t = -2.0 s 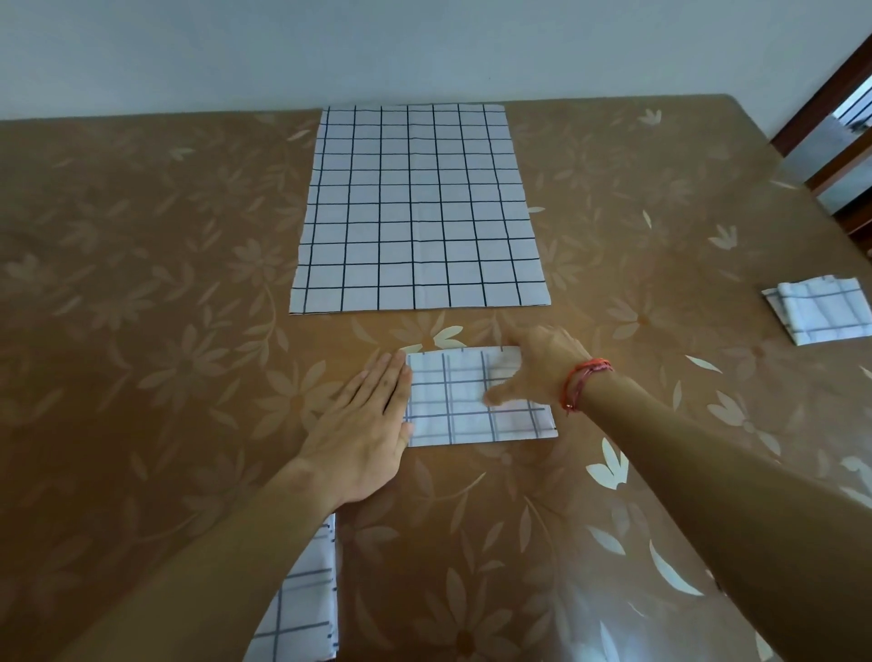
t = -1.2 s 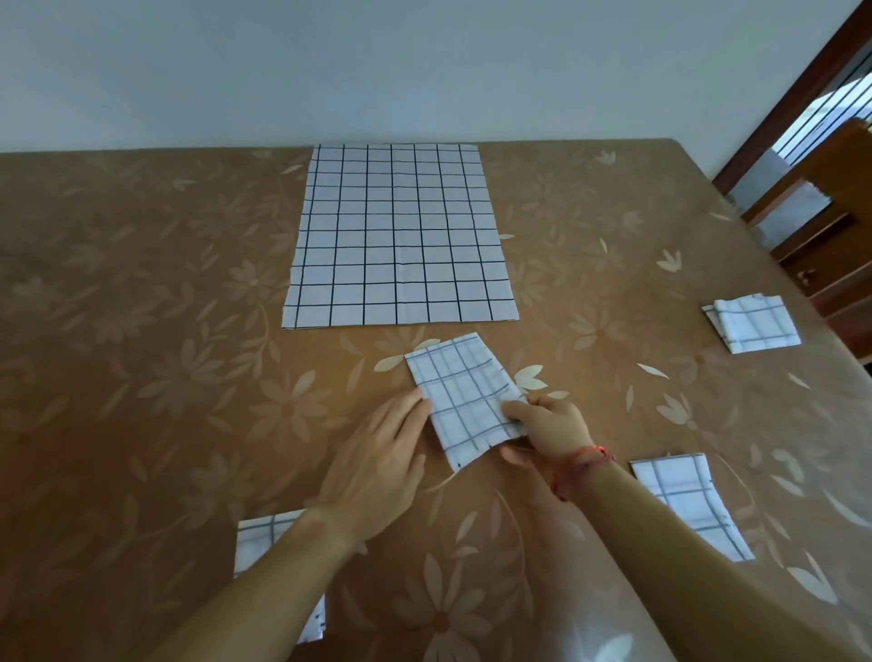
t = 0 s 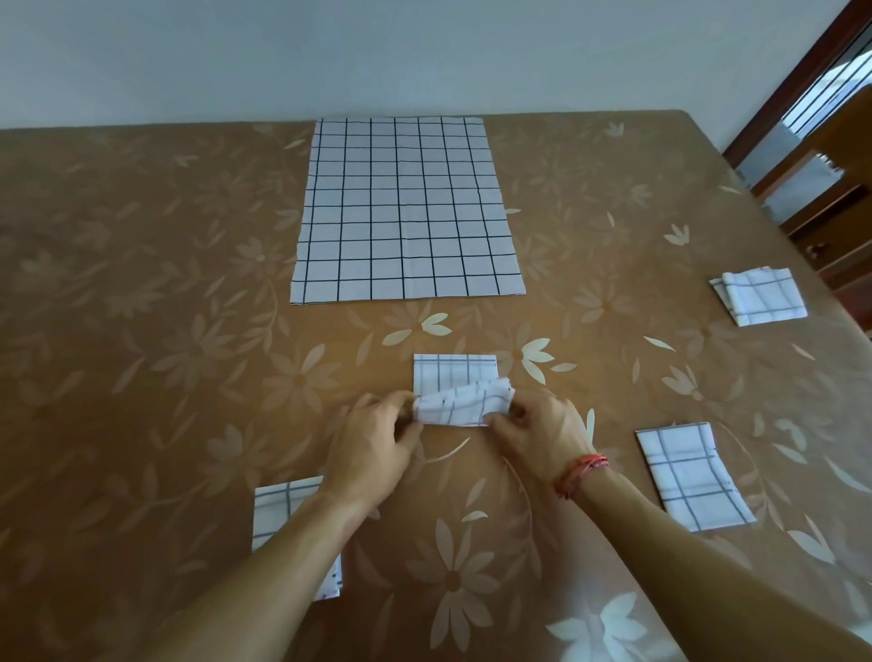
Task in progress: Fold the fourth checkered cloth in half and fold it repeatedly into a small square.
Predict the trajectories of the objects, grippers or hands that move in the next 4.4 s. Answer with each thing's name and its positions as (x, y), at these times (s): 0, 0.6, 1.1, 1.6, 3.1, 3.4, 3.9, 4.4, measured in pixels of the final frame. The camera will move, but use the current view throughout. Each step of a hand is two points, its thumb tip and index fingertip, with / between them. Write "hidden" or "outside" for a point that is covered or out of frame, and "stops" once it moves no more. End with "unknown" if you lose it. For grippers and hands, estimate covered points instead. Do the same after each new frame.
white checkered cloth: (459, 392) (459, 386) (459, 385) (479, 370) (461, 399) (458, 413) (303, 543) outside
left hand: (419, 417)/(421, 400) (413, 402)/(420, 359) (415, 396)/(425, 358) (415, 391)/(421, 350) (433, 384)/(437, 334) (439, 393)/(433, 345) (266, 544)/(281, 527) outside
right hand: (492, 413)/(514, 430) (490, 393)/(491, 358) (496, 393)/(491, 349) (427, 389)/(429, 347) (468, 386)/(467, 330) (466, 384)/(461, 384) (339, 524)/(339, 554) outside

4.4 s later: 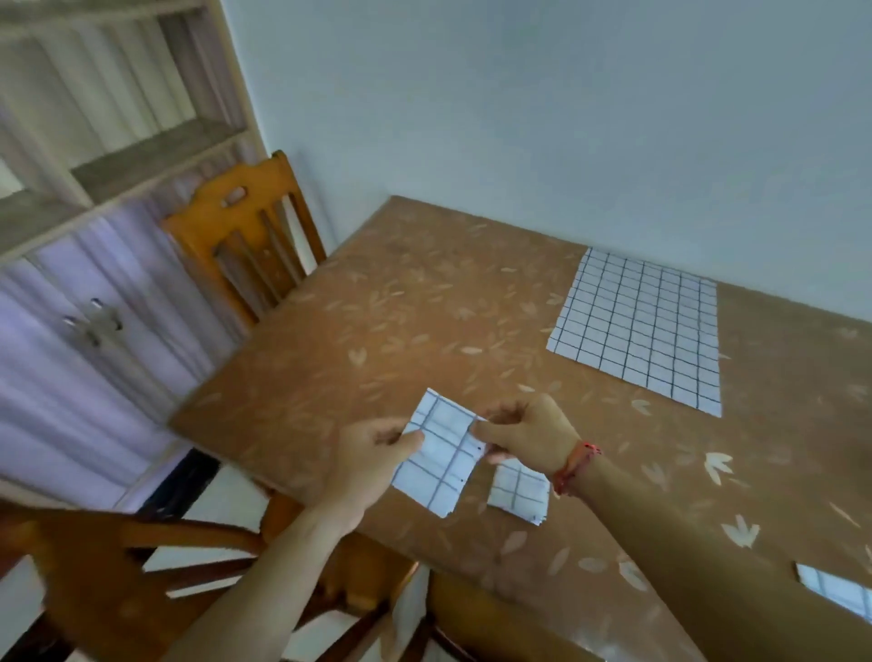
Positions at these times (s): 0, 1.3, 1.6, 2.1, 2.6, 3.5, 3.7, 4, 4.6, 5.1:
white checkered cloth: (440, 452) (320, 386) (309, 380) (310, 386) (314, 385) (305, 389) (303, 389) (300, 391) (303, 390) (307, 387)
left hand: (422, 432)/(433, 427) (303, 400)/(298, 404) (295, 394)/(289, 396) (275, 388)/(271, 387) (305, 405)/(291, 376) (311, 397)/(301, 360) (303, 399)/(294, 369) (293, 410)/(286, 385) (289, 435)/(293, 406) (256, 396)/(262, 394)
right hand: (470, 431)/(474, 427) (343, 368)/(343, 365) (332, 361)/(328, 358) (331, 367)/(327, 364) (330, 368)/(329, 369) (303, 388)/(296, 356) (297, 389)/(296, 360) (298, 394)/(305, 360) (315, 401)/(324, 366) (318, 352)/(325, 366)

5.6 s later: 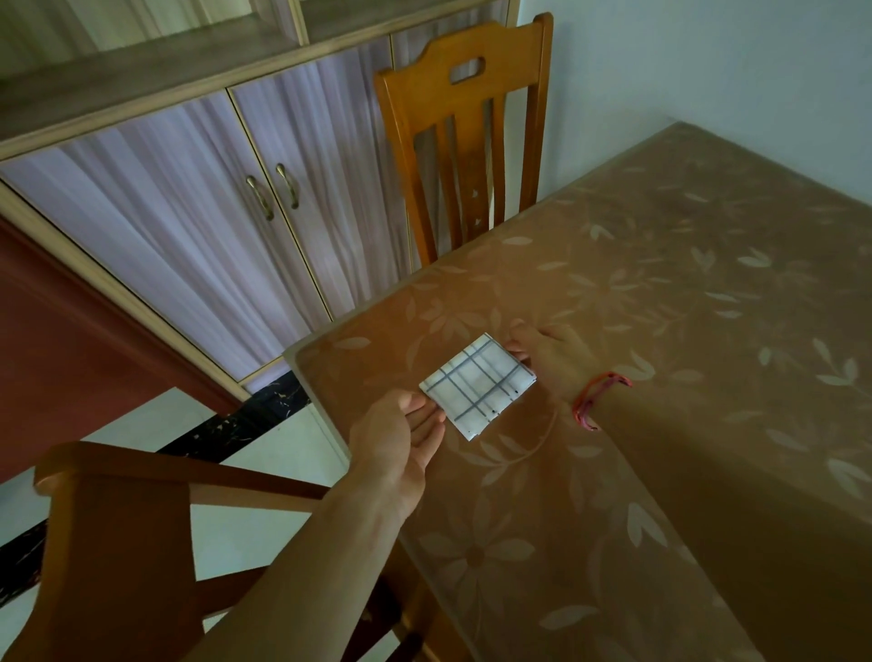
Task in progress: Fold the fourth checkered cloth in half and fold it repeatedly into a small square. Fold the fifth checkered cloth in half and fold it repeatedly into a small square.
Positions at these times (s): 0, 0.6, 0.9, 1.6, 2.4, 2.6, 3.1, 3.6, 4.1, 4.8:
left hand: (416, 400)/(431, 395) (413, 397)/(429, 394) (410, 396)/(429, 396) (501, 419)/(486, 393) unknown
right hand: (508, 318)/(506, 353) (511, 316)/(502, 352) (515, 317)/(510, 355) (756, 422)/(726, 393) unknown

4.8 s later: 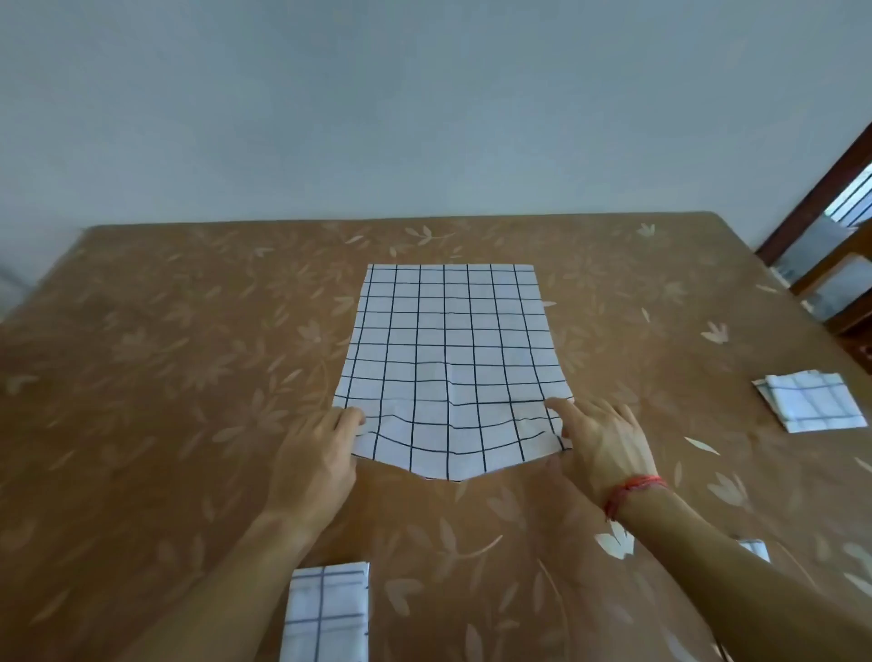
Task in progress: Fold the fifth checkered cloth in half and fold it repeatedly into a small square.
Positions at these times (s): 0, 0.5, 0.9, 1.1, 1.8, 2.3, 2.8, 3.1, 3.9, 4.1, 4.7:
white cloth with black grid: (451, 363) (455, 430) (452, 450) (458, 437) (451, 430) (450, 427) (447, 421) (448, 419) (445, 419) stops
left hand: (333, 461)/(357, 433) (322, 537)/(325, 540) (321, 446)/(322, 447) (347, 427)/(343, 389) (456, 561)/(442, 507) (442, 548)/(425, 521) (442, 534)/(429, 505) (426, 520)/(409, 472) (362, 516)/(356, 521) (364, 516)/(354, 511) (453, 517)/(446, 472)
right hand: (568, 452)/(551, 418) (617, 531)/(609, 533) (597, 448)/(597, 458) (574, 396)/(580, 409) (521, 384)/(540, 351) (478, 531)/(477, 508) (463, 504)/(463, 470) (423, 535)/(419, 484) (543, 524)/(564, 472) (543, 512)/(556, 470) (555, 401)/(570, 396)

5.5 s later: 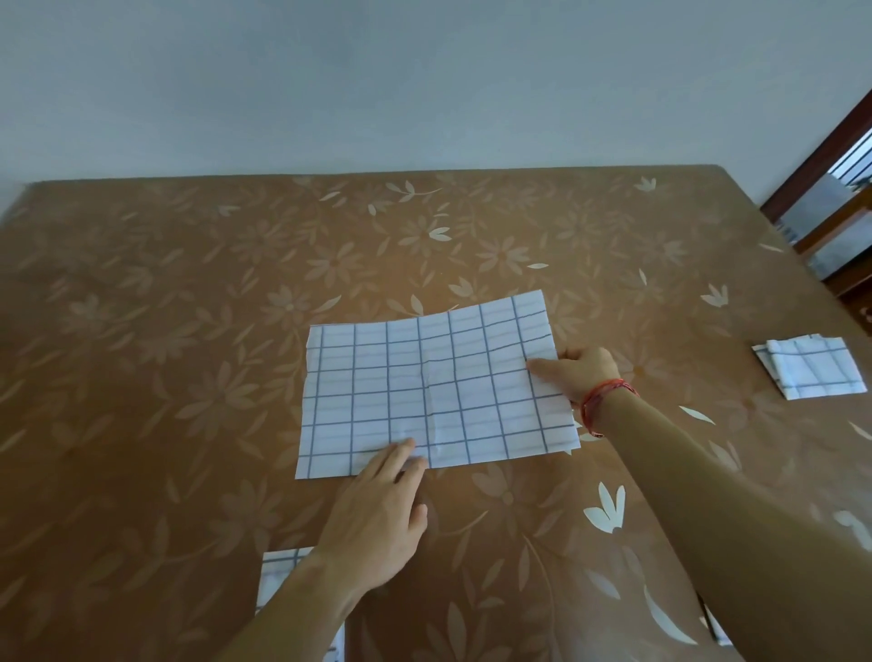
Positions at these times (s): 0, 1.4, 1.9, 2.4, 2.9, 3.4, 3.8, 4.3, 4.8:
white cloth with black grid: (432, 389) hidden (469, 426) (459, 404) stops

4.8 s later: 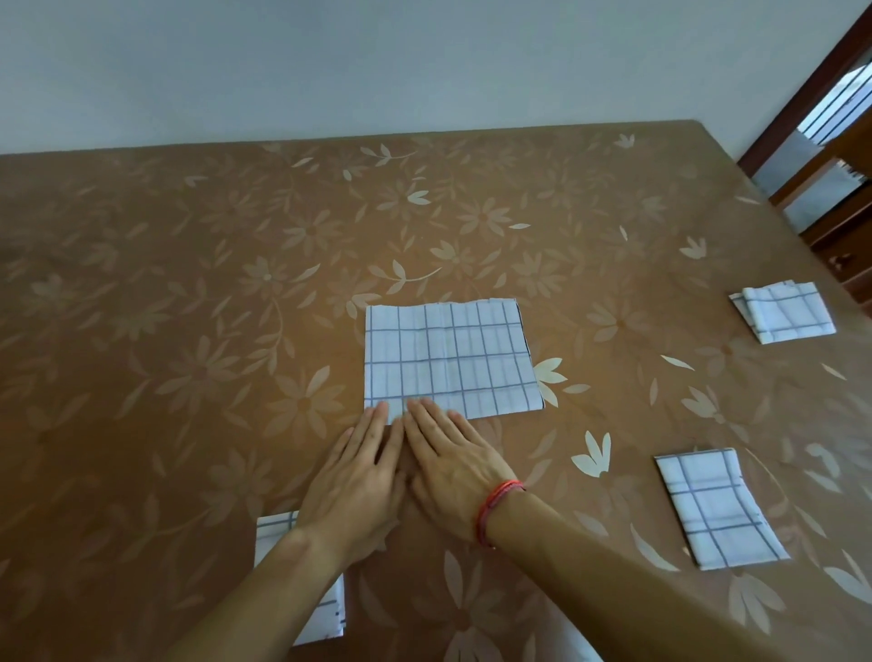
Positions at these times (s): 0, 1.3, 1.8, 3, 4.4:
white cloth with black grid: (447, 358) (450, 360) (450, 358) (473, 376) (474, 367)
left hand: (404, 462)/(398, 404) (406, 461)/(397, 401) (407, 463)/(397, 400) (408, 455)/(401, 393) (466, 429)/(453, 375)
right hand: (406, 464)/(406, 406) (538, 365)/(553, 369) (499, 334)/(518, 346) (535, 366)/(541, 367) (521, 377)/(522, 378)

